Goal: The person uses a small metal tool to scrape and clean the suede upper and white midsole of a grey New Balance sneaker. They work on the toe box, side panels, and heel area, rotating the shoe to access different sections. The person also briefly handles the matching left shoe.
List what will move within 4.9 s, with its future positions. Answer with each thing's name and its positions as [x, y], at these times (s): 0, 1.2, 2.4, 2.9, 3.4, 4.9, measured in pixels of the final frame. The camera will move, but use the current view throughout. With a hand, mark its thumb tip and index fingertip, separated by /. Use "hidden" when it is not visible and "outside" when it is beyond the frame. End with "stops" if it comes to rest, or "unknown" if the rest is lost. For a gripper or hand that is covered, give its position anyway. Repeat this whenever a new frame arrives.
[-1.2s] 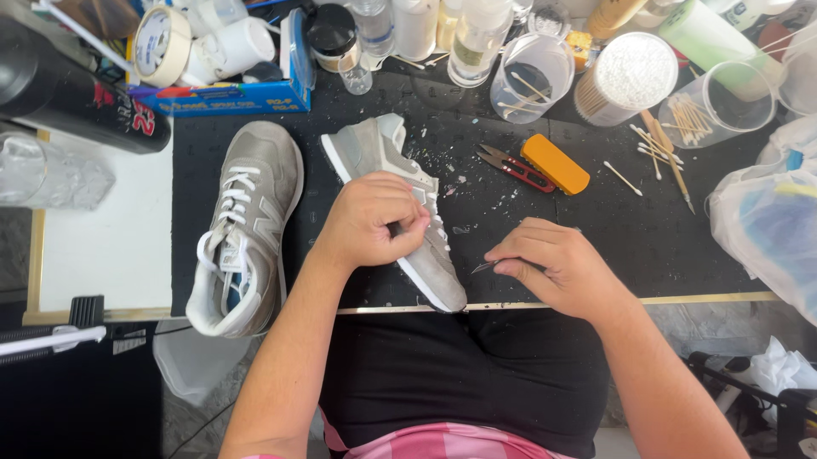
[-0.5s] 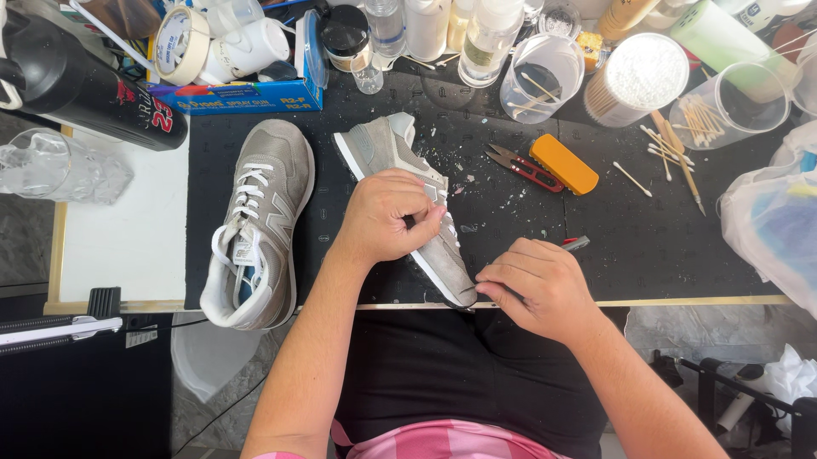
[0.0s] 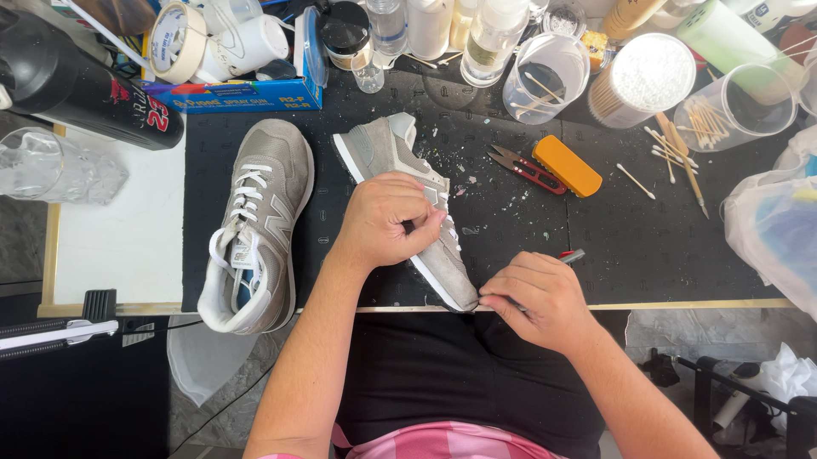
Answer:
grey New Balance sneaker: [405, 210] [409, 222] [436, 172] [420, 183] [442, 213] [451, 222]
small metal scraping tool with red end: [523, 282] [553, 286] [560, 253] [542, 254] [574, 200] [518, 198]
left hand: [442, 214]/[419, 227] [435, 264]/[439, 238] [441, 208]/[412, 195] [440, 215]/[440, 141] [476, 197]/[420, 176] [484, 223]/[444, 137]
right hand: [481, 300]/[488, 293] [532, 280]/[531, 274] [515, 264]/[539, 227] [494, 278]/[509, 234] [543, 186]/[548, 170] [506, 188]/[508, 178]

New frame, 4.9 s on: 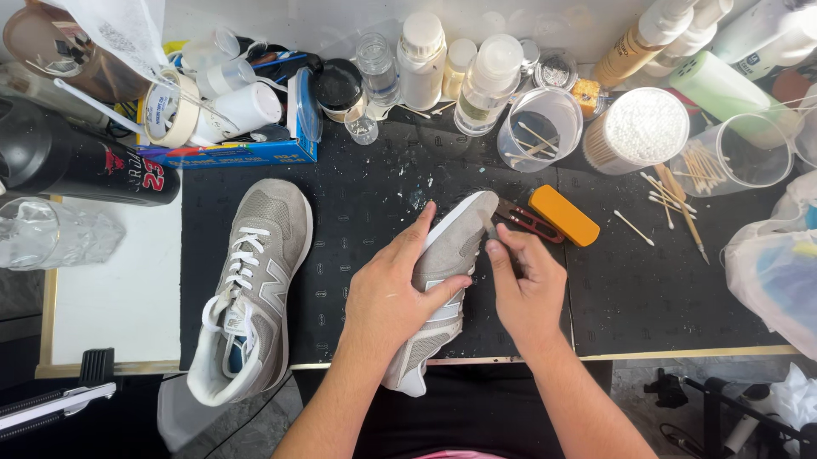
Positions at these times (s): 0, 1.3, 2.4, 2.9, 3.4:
small metal scraping tool with red end: [508, 252] [497, 262] [524, 242] [507, 254] [507, 261]
right hand: [496, 243]/[498, 232] [484, 248]/[491, 242] [509, 233]/[517, 226] [492, 241]/[499, 233] [489, 244]/[497, 240]

